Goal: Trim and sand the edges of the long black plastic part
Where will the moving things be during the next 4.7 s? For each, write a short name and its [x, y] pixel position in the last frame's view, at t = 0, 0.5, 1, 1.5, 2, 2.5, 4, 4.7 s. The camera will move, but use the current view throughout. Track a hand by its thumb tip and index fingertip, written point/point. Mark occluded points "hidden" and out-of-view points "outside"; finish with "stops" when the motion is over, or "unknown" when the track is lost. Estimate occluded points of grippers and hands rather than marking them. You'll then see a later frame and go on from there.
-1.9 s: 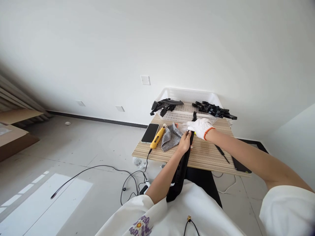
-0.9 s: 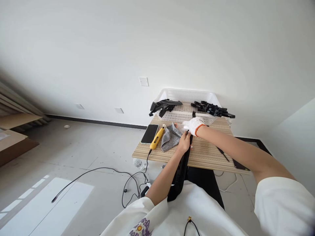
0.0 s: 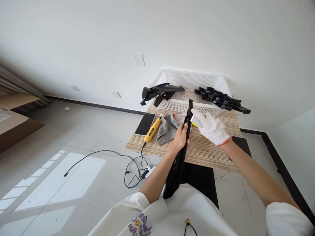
small white sanding pad: [195, 121] [188, 120] [188, 117] [176, 116] [177, 116] [182, 117] [188, 116] [179, 117]
left hand: [188, 123]/[188, 129] [187, 123]/[188, 128] [180, 121]/[182, 127] [180, 121]/[182, 126] [180, 121]/[182, 125] [182, 121]/[183, 127] [179, 121]/[183, 124] [179, 121]/[182, 124]
right hand: [199, 122]/[195, 108] [190, 119]/[182, 109] [193, 119]/[186, 105] [181, 115]/[170, 102] [180, 115]/[170, 106] [185, 118]/[177, 109] [194, 117]/[185, 106] [181, 117]/[174, 106]

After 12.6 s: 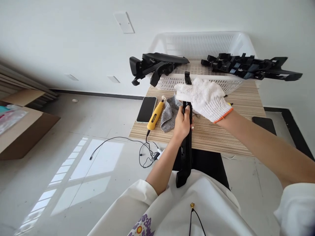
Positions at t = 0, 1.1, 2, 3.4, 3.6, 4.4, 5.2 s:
long black plastic part: [187, 140] [184, 141] [179, 143] [181, 144] [181, 145] [179, 146] [180, 144]
left hand: [190, 104]/[190, 109] [190, 106]/[192, 109] [185, 107]/[186, 114] [186, 111]/[185, 113] [186, 110]/[185, 112] [189, 111]/[184, 113] [187, 108]/[184, 113]

